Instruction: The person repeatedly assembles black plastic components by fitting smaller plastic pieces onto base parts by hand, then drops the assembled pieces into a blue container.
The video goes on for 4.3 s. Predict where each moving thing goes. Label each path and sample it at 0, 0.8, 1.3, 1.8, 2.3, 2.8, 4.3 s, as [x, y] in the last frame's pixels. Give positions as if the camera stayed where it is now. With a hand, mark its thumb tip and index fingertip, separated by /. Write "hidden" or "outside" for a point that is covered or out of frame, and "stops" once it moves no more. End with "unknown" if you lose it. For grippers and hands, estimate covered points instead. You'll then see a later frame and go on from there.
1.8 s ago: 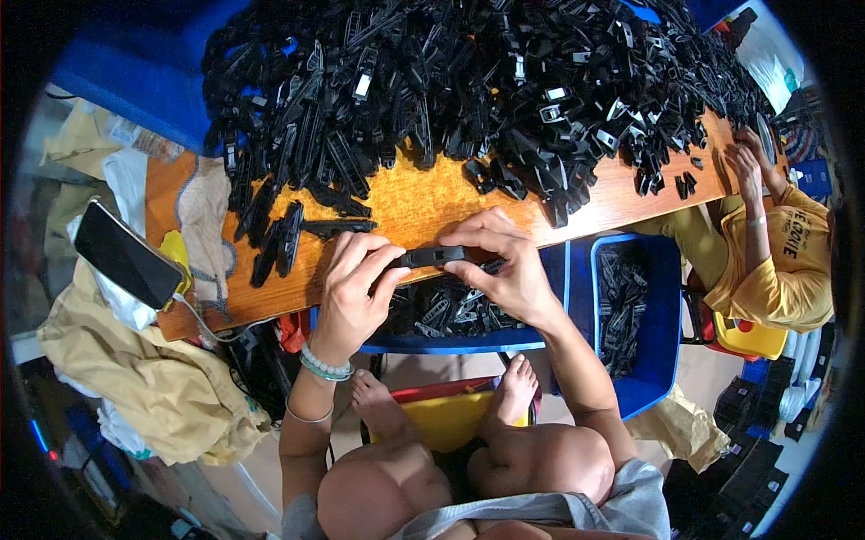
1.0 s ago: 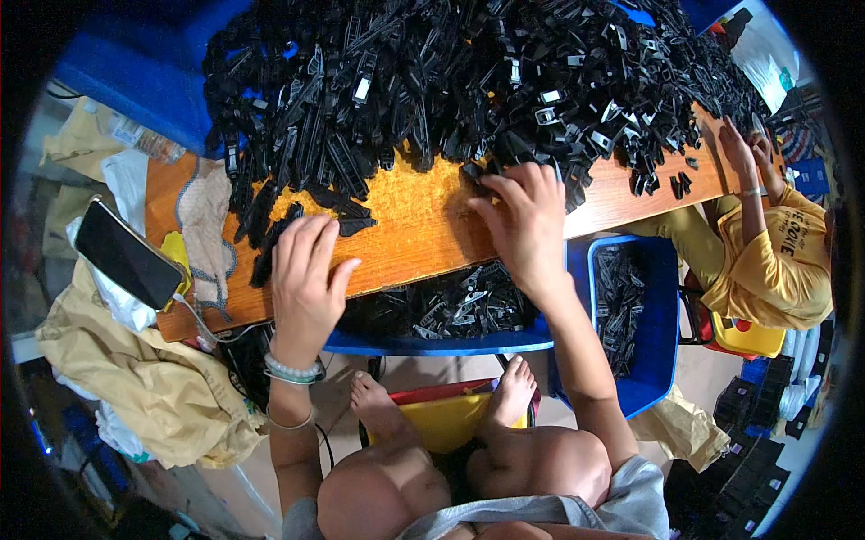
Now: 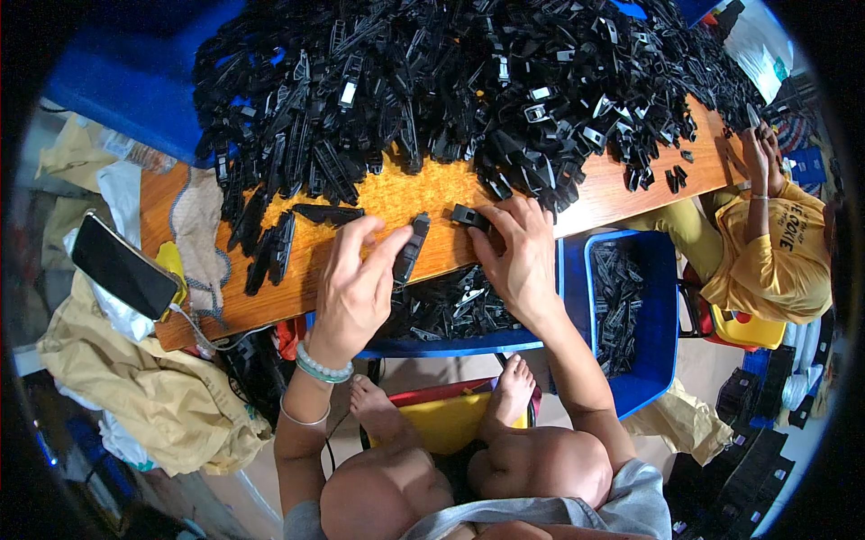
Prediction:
long black plastic base: [411, 247] [435, 243] [434, 240] hidden hidden hidden hidden
small black plastic clip: [469, 216] [458, 262] [449, 252] hidden hidden hidden hidden
long black plastic base: [328, 213] [328, 213] [328, 213] [389, 226] [394, 238] [396, 239] hidden
small black plastic clip: hidden [496, 185] [496, 185] [481, 190] [463, 215] [422, 234] hidden
left hand: [387, 257]/[400, 234] [424, 258]/[428, 227] [420, 262]/[435, 232] [379, 246]/[377, 220] [392, 251]/[385, 223] [379, 252]/[382, 231] [384, 260]/[386, 237]
right hand: [476, 230]/[484, 208] [465, 287]/[475, 262] [454, 276]/[465, 255] [492, 202]/[500, 189] [470, 221]/[454, 207] [431, 246]/[427, 221] [488, 237]/[491, 212]

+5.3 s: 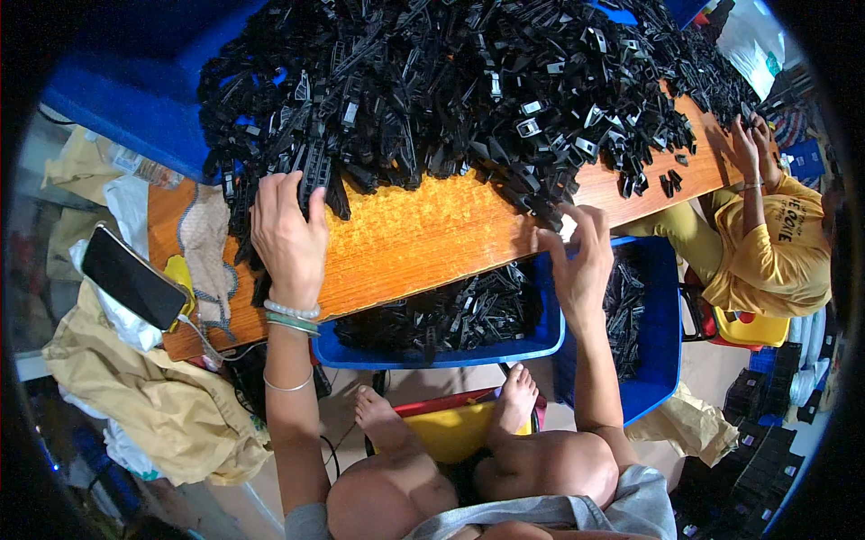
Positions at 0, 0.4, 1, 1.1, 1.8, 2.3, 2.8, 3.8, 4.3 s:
long black plastic base: hidden [404, 237] [415, 261] [415, 262] [406, 282] hidden hidden hidden hidden
small black plastic clip: hidden [494, 230] [453, 250] [444, 260] [433, 277] hidden hidden hidden hidden
long black plastic base: [288, 260] [288, 260] [288, 260] [288, 260] [288, 260] [380, 261] [412, 263] hidden hidden
small black plastic clip: hidden hidden [531, 211] [531, 211] [531, 211] [533, 212] [441, 254] hidden hidden
long black plastic base: [268, 274] [268, 274] [268, 274] [268, 274] [268, 274] [268, 274] [268, 274] [353, 258] [375, 241]
left hand: [316, 191]/[296, 173] [390, 263]/[393, 251] [403, 272]/[403, 252] [403, 271]/[404, 252] [406, 279]/[396, 254] [360, 274]/[353, 265] [394, 272]/[391, 263] [338, 272]/[331, 263] [377, 276]/[377, 260]
right hand: [541, 234]/[554, 213] [489, 242]/[500, 217] [463, 261]/[458, 240] [461, 267]/[457, 247] [453, 283]/[447, 263] [534, 220]/[539, 199] [450, 263]/[442, 242] [521, 221]/[520, 207] [512, 216]/[489, 204]

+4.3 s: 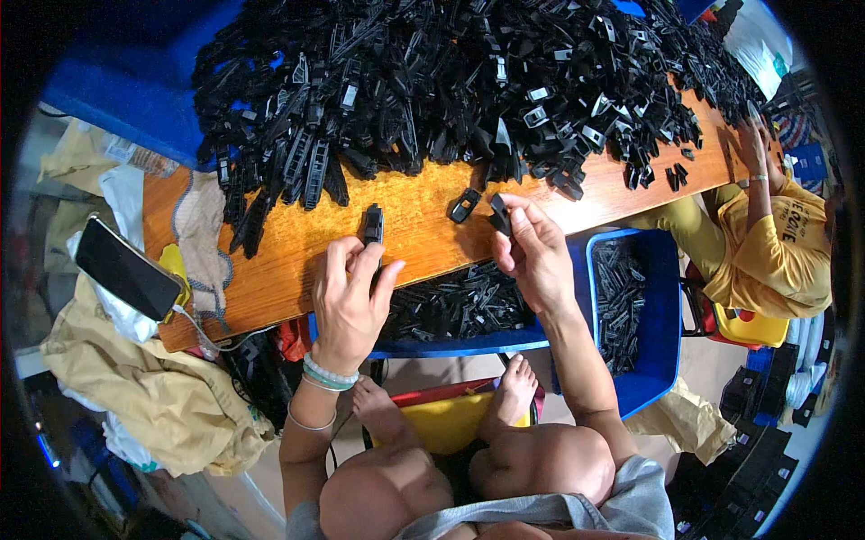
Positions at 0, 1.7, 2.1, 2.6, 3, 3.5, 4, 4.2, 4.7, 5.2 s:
long black plastic base: hidden [362, 209] [384, 237] [405, 245] [409, 251] hidden hidden hidden hidden hidden
small black plastic clip: [465, 205] [467, 203] [469, 224] [437, 245] [441, 247] hidden hidden hidden hidden hidden
long black plastic base: hidden hidden hidden hidden hidden hidden [338, 207] [333, 209] [359, 239] [408, 250]
small black plastic clip: hidden hidden hidden hidden hidden hidden [457, 210] [457, 210] [457, 192] [442, 252]
left hand: [374, 265]/[373, 248] [342, 211]/[349, 187] [389, 246]/[377, 221] [393, 253]/[384, 232] [398, 262]/[394, 243] [339, 224]/[325, 199] [347, 245]/[341, 228] [337, 239]/[331, 227] [351, 254]/[356, 227] [397, 260]/[396, 236]
right hand: [514, 205]/[489, 192] [477, 227]/[453, 196] [471, 239]/[478, 215] [450, 262]/[454, 236] [453, 263]/[451, 239] [515, 204]/[512, 175] [470, 219]/[469, 200] [473, 217]/[472, 197] [450, 211]/[463, 192] [449, 266]/[451, 242]

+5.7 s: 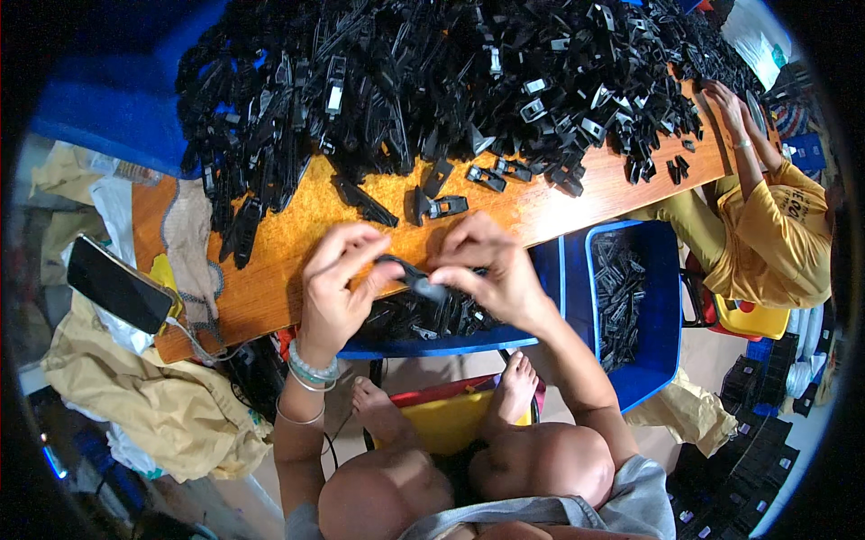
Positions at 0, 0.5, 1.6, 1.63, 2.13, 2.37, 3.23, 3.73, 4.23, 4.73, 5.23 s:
long black plastic base: [365, 201] [400, 250] [401, 263] [401, 263] hidden hidden hidden hidden hidden hidden hidden
small black plastic clip: [449, 207] [481, 203] [433, 258] [429, 259] hidden hidden hidden hidden hidden hidden hidden
long black plastic base: [246, 232] [246, 232] [246, 232] [246, 232] [278, 234] [291, 234] [380, 262] [387, 261] [449, 301] hidden hidden
small black plastic clip: [420, 205] [420, 205] [420, 205] [420, 205] [420, 205] [420, 205] [410, 256] [421, 254] [478, 293] hidden hidden
small black plastic clip: [437, 177] [437, 177] [437, 177] [437, 177] [437, 177] [437, 177] [437, 177] [437, 177] [437, 177] [438, 182] [450, 197]
left hand: [388, 261]/[383, 231] [380, 250]/[394, 231] [388, 272]/[383, 256] [388, 272]/[383, 256] [277, 243]/[255, 221] [296, 239]/[281, 227] [378, 267]/[370, 248] [376, 272]/[370, 255] [322, 245]/[301, 208] [305, 124]/[283, 100] [323, 173]/[299, 153]
right hand: [432, 273]/[438, 250] [483, 213]/[476, 184] [442, 271]/[431, 244] [442, 271]/[430, 244] [504, 301]/[494, 273] [441, 231]/[447, 211] [400, 265]/[400, 245] [441, 268]/[429, 241] [495, 304]/[483, 279] [419, 193]/[441, 161] [453, 213]/[459, 181]

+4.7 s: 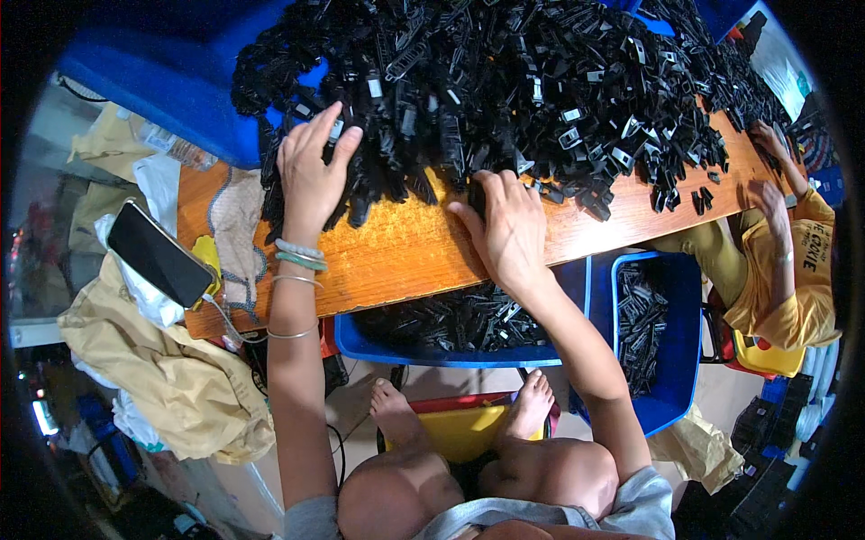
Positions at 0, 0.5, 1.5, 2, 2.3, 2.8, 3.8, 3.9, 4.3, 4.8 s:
long black plastic base: hidden [364, 168] [447, 257] [439, 261] hidden hidden hidden hidden hidden hidden
small black plastic clip: [477, 196] [487, 211] [480, 252] [463, 258] hidden hidden hidden hidden hidden hidden
long black plastic base: hidden hidden [375, 233] [375, 233] [375, 233] [397, 248] [481, 317] hidden hidden hidden
small black plastic clip: hidden hidden hidden hidden [524, 196] [521, 219] [505, 313] hidden hidden hidden
long black plastic base: hidden hidden [391, 202] [391, 202] [391, 202] [391, 202] [391, 202] [391, 202] [449, 256] [470, 256]
small black plastic clip: hidden hidden hidden hidden hidden hidden [543, 186] [543, 186] [550, 197] [503, 255]
left hand: [357, 131]/[336, 106] [370, 178]/[350, 157] [431, 263]/[443, 227] [438, 266]/[443, 229] [374, 260]/[360, 244] [397, 265]/[386, 250] [415, 251]/[424, 236] [424, 243]/[437, 217] [458, 266]/[444, 249] [458, 262]/[454, 244]
right hand: [458, 205]/[481, 177] [488, 227]/[497, 197] [488, 264]/[482, 238] [474, 270]/[466, 244] [526, 289]/[530, 256] [520, 222]/[523, 204] [509, 326]/[501, 297] [530, 283]/[531, 259] [555, 209]/[560, 194] [510, 271]/[508, 243]

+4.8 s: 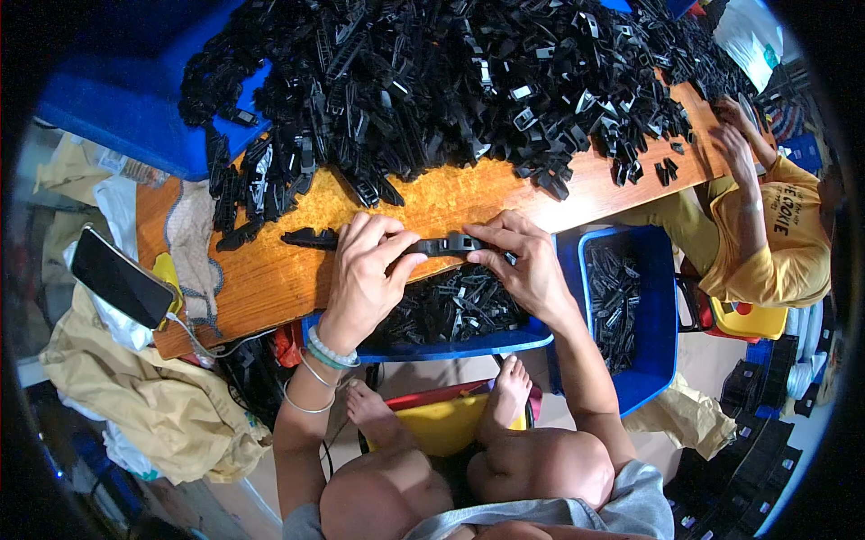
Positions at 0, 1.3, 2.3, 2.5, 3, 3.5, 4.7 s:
long black plastic base: [312, 239] [378, 242] hidden hidden hidden hidden hidden
small black plastic clip: hidden [530, 182] [530, 182] [530, 182] [510, 193] [429, 224] hidden
long black plastic base: hidden hidden hidden hidden hidden [382, 189] [398, 203]
left hand: [416, 254]/[410, 236] [400, 258]/[394, 245] [367, 242]/[370, 224] [357, 213]/[369, 190] [425, 236]/[425, 218] [391, 247]/[391, 229] [402, 224]/[410, 209]
right hand: [470, 258]/[466, 230] [507, 207]/[491, 191] [442, 304]/[440, 280] [538, 203]/[538, 191] [513, 201]/[516, 183] [419, 241]/[422, 193] [562, 182]/[563, 167]

